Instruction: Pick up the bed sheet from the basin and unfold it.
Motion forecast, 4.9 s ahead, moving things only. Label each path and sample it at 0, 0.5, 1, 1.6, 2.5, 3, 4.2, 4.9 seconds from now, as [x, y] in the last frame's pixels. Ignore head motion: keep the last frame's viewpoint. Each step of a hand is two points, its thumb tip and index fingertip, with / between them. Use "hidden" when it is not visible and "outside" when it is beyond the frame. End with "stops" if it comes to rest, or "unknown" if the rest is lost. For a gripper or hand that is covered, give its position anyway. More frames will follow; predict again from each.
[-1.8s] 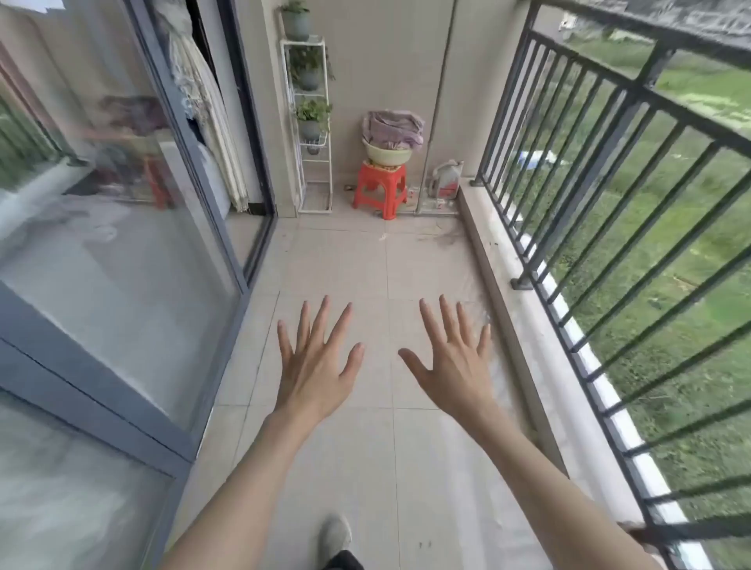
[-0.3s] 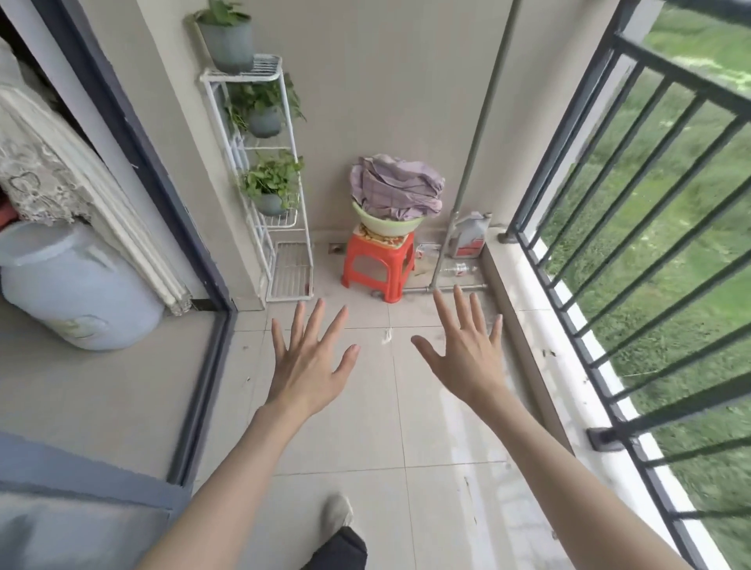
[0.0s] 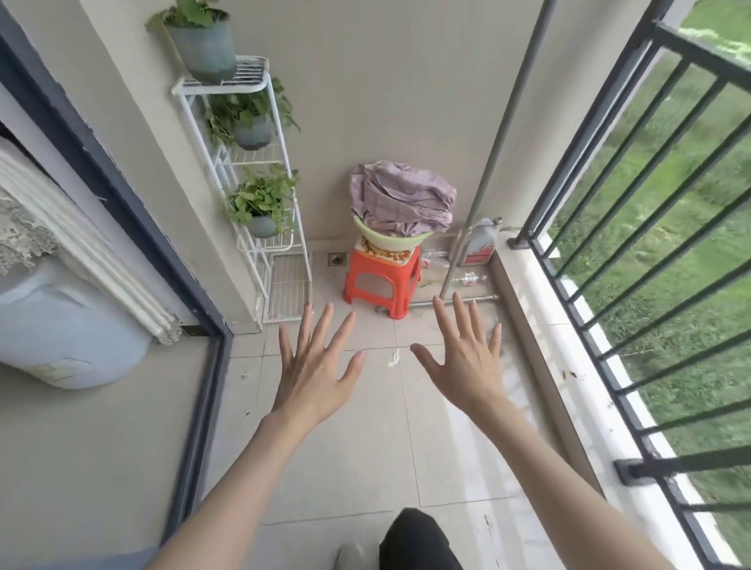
pink patterned bed sheet: [402, 200] [402, 200] [402, 200] [402, 200] [400, 198] [409, 189] [423, 58] outside
left hand: [361, 353]/[351, 308] [388, 191]/[379, 172] [394, 167]/[391, 157] [406, 198]/[414, 176] [428, 191]/[431, 176] [429, 163]/[425, 173] outside outside
right hand: [414, 340]/[437, 291] [419, 195]/[434, 167] [418, 158]/[432, 153] [429, 183]/[448, 197] [461, 202]/[443, 213] [462, 174]/[437, 171] outside outside

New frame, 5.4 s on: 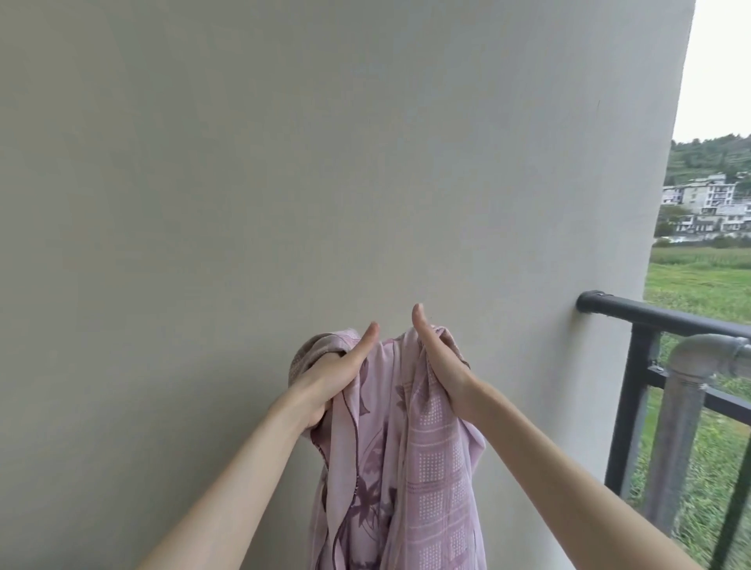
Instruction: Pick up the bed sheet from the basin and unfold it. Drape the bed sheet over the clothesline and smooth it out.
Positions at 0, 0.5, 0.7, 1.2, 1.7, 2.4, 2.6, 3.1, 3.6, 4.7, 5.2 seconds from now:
pink patterned bed sheet: [393, 452] [393, 451] [404, 415] [580, 333] outside outside outside outside outside outside outside
left hand: [383, 322]/[375, 339] [406, 333]/[389, 343] [423, 277]/[425, 311] [683, 90]/[679, 152] outside/[750, 297] outside outside outside outside outside outside
right hand: [413, 303]/[420, 331] [428, 300]/[414, 343] [452, 243]/[421, 295] outside outside outside outside outside outside outside outside

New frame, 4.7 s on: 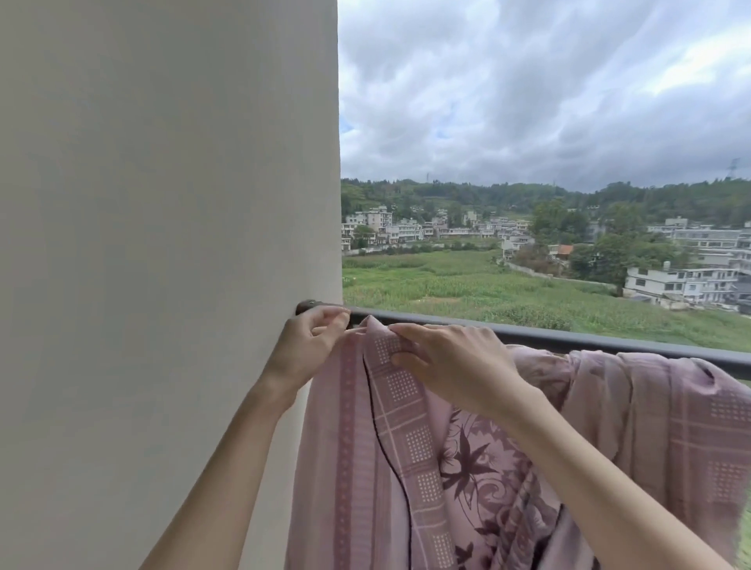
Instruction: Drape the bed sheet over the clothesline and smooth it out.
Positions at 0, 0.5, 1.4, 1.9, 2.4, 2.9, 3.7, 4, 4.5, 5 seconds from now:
pink patterned bed sheet: [493, 464] [504, 491] [565, 469] [582, 462] [577, 433] [658, 445] [556, 448] [518, 435] [485, 421] [462, 403]
left hand: [352, 311]/[358, 317] [343, 383]/[344, 401] [500, 340]/[506, 342] [425, 355]/[379, 323] [474, 331]/[470, 340] [559, 327]/[544, 320] [629, 341]/[604, 304] [579, 323]/[574, 300] [532, 315]/[531, 293] [503, 297]/[496, 282]
right hand: [387, 347]/[379, 312] [421, 351]/[410, 333] [552, 332]/[549, 350] [574, 323]/[574, 339] [552, 323]/[554, 324] [647, 320]/[644, 337] [656, 378]/[646, 381] [649, 369]/[617, 373] [669, 314]/[648, 307] [643, 287]/[646, 303]

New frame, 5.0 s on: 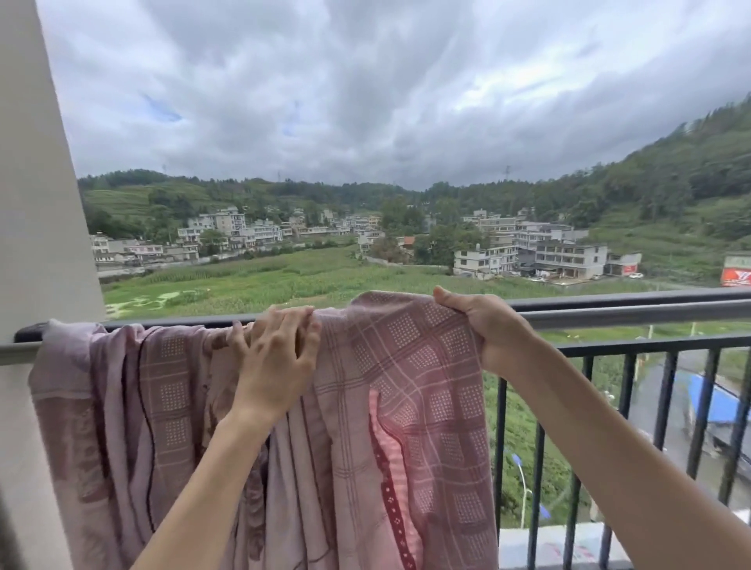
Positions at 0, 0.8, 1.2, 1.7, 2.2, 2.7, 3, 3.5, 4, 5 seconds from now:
pink patterned bed sheet: [282, 447] [384, 404] [336, 396] [361, 377] [449, 420] [496, 426] [548, 434] [672, 509] outside outside
left hand: [316, 319]/[312, 302] [469, 311]/[473, 295] [415, 307]/[422, 294] [467, 305]/[464, 297] [547, 300]/[540, 292] [594, 309]/[588, 305] [666, 321]/[658, 317] outside outside outside
right hand: [428, 294]/[430, 310] [535, 300]/[517, 309] [473, 272]/[473, 291] [498, 260]/[496, 275] [606, 280]/[612, 292] [655, 277]/[651, 302] [731, 281]/[728, 310] outside outside outside

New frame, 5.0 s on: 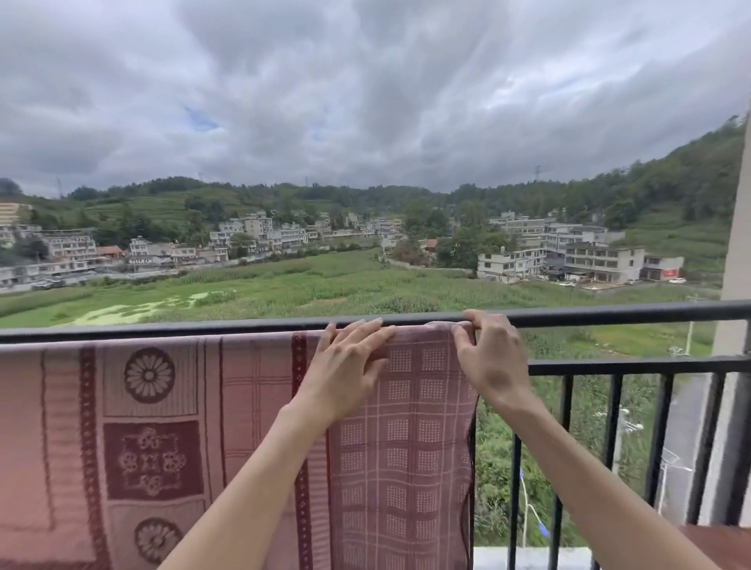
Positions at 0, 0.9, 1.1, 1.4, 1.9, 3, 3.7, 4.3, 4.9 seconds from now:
pink patterned bed sheet: [229, 447] [137, 395] [137, 395] [137, 395] [137, 395] [49, 359] [100, 381] [110, 406] [120, 460]
left hand: [387, 354]/[394, 317] outside outside outside outside [1, 322]/[4, 312] outside [4, 343]/[11, 342] outside
right hand: [455, 324]/[464, 313] outside outside outside outside [27, 333]/[31, 327] [57, 346]/[72, 340] [39, 353]/[53, 345] [88, 383]/[109, 377]

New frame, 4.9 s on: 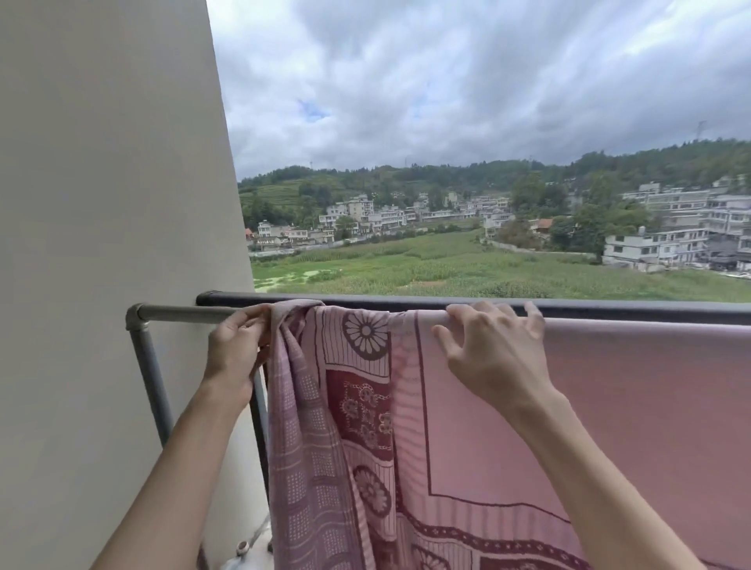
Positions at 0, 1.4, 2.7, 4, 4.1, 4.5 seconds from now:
pink patterned bed sheet: [505, 447] outside hidden outside stops
left hand: [272, 314]/[279, 307] [514, 222]/[522, 232] outside unknown
right hand: [441, 319]/[448, 315] [660, 249]/[634, 229] outside unknown

